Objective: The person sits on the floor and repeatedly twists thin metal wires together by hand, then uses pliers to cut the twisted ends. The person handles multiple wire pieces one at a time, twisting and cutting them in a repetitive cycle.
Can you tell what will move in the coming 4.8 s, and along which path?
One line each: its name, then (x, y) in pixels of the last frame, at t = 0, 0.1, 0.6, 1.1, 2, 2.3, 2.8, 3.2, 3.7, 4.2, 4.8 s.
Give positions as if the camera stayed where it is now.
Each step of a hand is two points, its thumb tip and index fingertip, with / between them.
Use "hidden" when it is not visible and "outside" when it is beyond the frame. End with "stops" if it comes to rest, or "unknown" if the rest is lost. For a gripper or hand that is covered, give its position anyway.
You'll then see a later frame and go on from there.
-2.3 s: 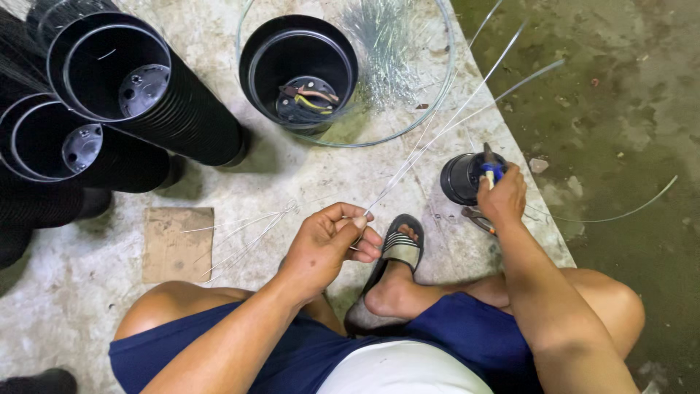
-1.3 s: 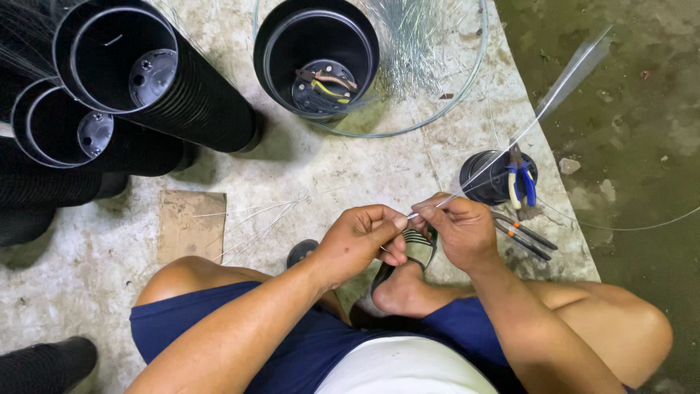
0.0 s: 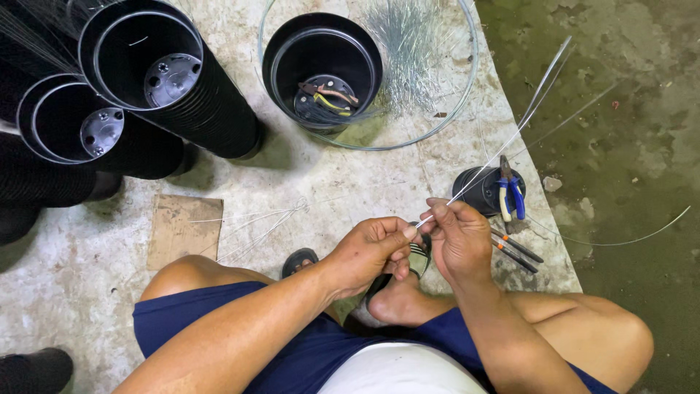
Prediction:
bundle of long thin wires with hooked end: (481, 172) (481, 170) (474, 168) (461, 177) hidden hidden hidden hidden hidden hidden (361, 152)
left hand: (410, 231)/(418, 243) (409, 231)/(418, 243) (407, 237)/(402, 238) (410, 241)/(413, 247) (394, 275)/(399, 235) (394, 292)/(396, 279) (390, 269)/(385, 260) (386, 265)/(380, 253) (349, 223)/(347, 201) (343, 193)/(348, 187) (333, 152)/(331, 149)
right hand: (440, 210)/(434, 205) (439, 209)/(433, 203) (425, 217)/(421, 213) (424, 221)/(418, 218) (440, 67)/(451, 68) (391, 188)/(387, 186) (317, 212)/(308, 205) (318, 207)/(311, 208) (372, 201)/(365, 195) (393, 156)/(391, 149) (386, 144)/(384, 148)

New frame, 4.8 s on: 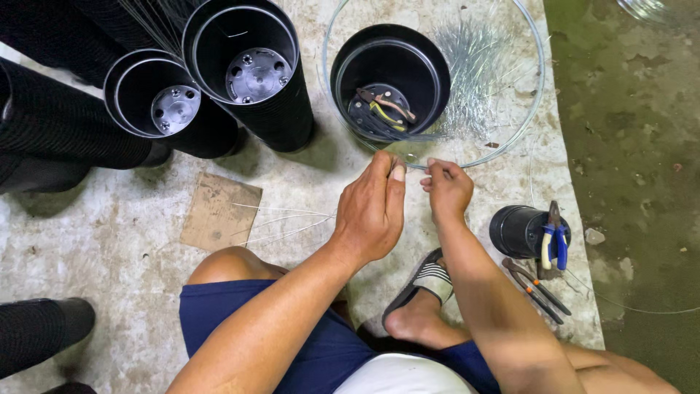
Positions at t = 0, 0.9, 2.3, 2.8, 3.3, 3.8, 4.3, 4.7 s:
bundle of long thin wires with hooked end: (413, 167) (456, 206) (478, 220) (472, 230) (477, 237) stops
left hand: (402, 170)/(399, 166) (453, 209)/(465, 196) (445, 242)/(476, 212) (460, 239)/(469, 228) (469, 247)/(476, 237) (467, 250)/(475, 240) stops
right hand: (432, 161)/(429, 164) (463, 216)/(470, 205) (507, 217)/(512, 234) (506, 235)/(498, 226) (502, 240)/(498, 236) (490, 244)/(488, 239) (486, 246)/(486, 239) (482, 246)/(482, 241)

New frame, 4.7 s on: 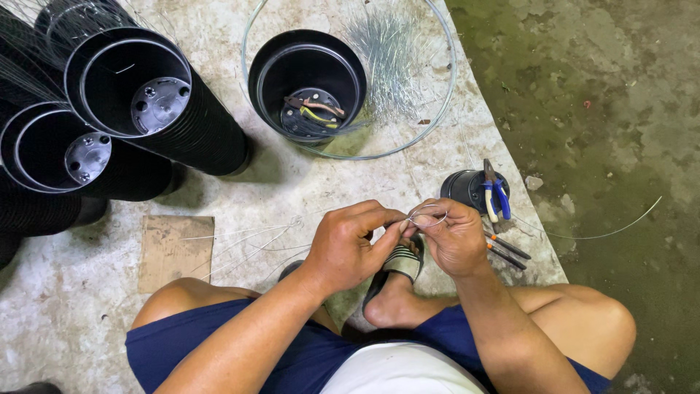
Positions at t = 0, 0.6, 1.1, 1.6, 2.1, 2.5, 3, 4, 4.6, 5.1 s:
bundle of long thin wires with hooked end: (409, 219) (410, 222) (409, 224) (393, 216) (393, 221) (406, 233) (408, 228) (396, 221) (400, 228) (403, 236)
left hand: (399, 227)/(403, 220) (402, 231)/(408, 227) (401, 231)/(411, 230) (392, 217)/(394, 214) (392, 227)/(392, 222) (401, 244)/(403, 238) (399, 238)/(403, 234) (389, 224)/(390, 218) (392, 230)/(394, 224) (394, 243)/(396, 240)
right hand: (422, 221)/(420, 217) (423, 225)/(418, 224) (425, 228)/(422, 225) (402, 225)/(403, 217) (407, 225)/(406, 221) (419, 224)/(413, 225) (420, 228)/(414, 232) (408, 233)/(411, 230) (409, 245)/(411, 233) (414, 229)/(416, 227)

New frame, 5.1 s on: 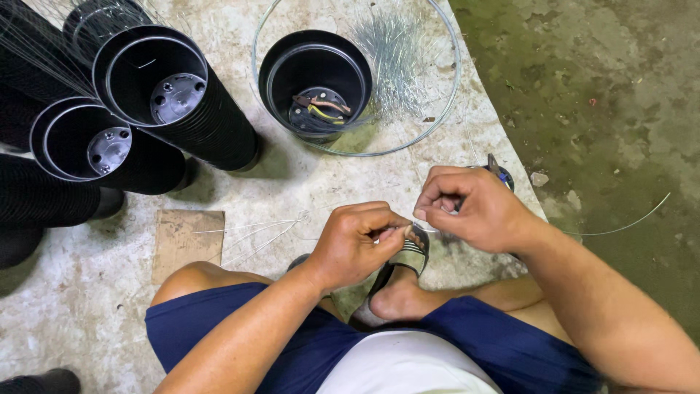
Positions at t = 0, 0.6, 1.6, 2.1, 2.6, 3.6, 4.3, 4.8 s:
bundle of long thin wires with hooked end: (412, 224) (416, 227) (405, 212) (414, 228) (416, 226) (423, 226) (421, 236) (419, 230)
left hand: (403, 231)/(405, 228) (405, 235)/(409, 227) (398, 218)/(401, 211) (408, 239)/(408, 235) (411, 232)/(408, 229) (412, 235)/(413, 228) (413, 249)/(403, 244) (417, 235)/(412, 237)
right hand: (423, 218)/(425, 216) (427, 229)/(421, 236) (410, 221)/(412, 213) (421, 231)/(423, 231) (423, 222)/(420, 228) (429, 236)/(435, 219) (434, 247)/(436, 236) (434, 245)/(438, 224)

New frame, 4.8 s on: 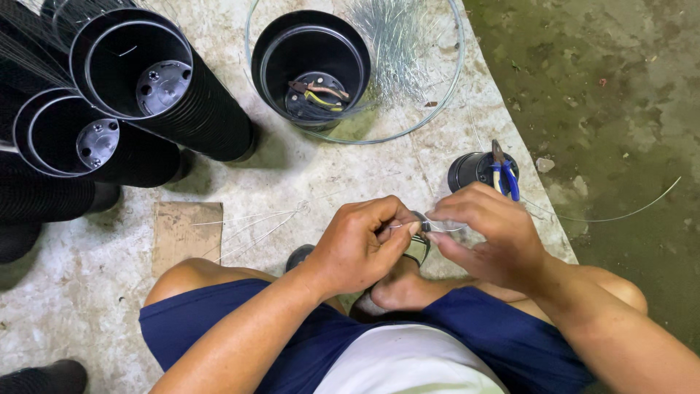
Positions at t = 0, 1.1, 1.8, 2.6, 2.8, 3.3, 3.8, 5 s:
bundle of long thin wires with hooked end: (417, 223) (424, 236) (428, 235) (428, 236) (427, 216) (380, 147) (398, 152) (424, 128)
left hand: (414, 229)/(409, 231) (420, 247)/(406, 243) (423, 246)/(413, 240) (421, 241)/(421, 233) (414, 221)/(418, 201) (421, 220)/(412, 181) (411, 220)/(405, 188) (386, 195)/(387, 189)
right hand: (432, 239)/(436, 217) (435, 236)/(433, 239) (439, 235)/(437, 238) (439, 245)/(446, 241) (449, 230)/(450, 228) (419, 204)/(412, 205) (411, 201)/(403, 199) (498, 187)/(522, 180)

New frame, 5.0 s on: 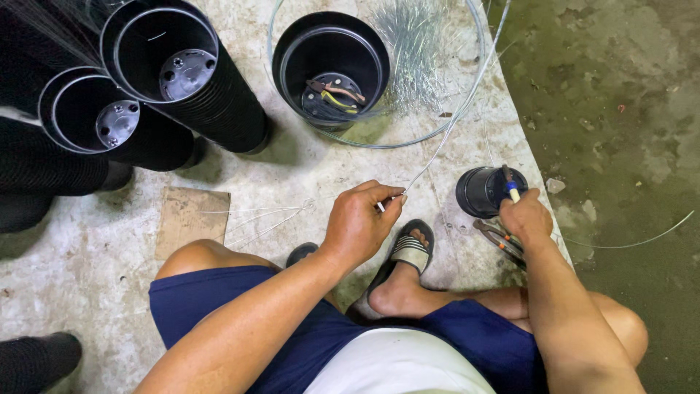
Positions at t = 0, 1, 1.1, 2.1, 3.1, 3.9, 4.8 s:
blue and cream handled pliers: (512, 188) (434, 225) (434, 226) (433, 225) (437, 228) (441, 229) (445, 234)
bundle of long thin wires with hooked end: (446, 137) (466, 148) (460, 143) (449, 147) (454, 150) (465, 152) (480, 157)
left hand: (401, 200)/(402, 193) (401, 204)/(400, 202) (400, 204)/(398, 203) (402, 199)/(401, 194) (407, 199)/(409, 205) (407, 200)/(413, 207) (409, 209)/(421, 217)
right hand: (506, 202)/(531, 198) (430, 244)/(431, 233) (430, 244)/(435, 234) (426, 246)/(416, 234) (430, 246)/(427, 234) (430, 247)/(423, 237) (432, 239)/(431, 227)

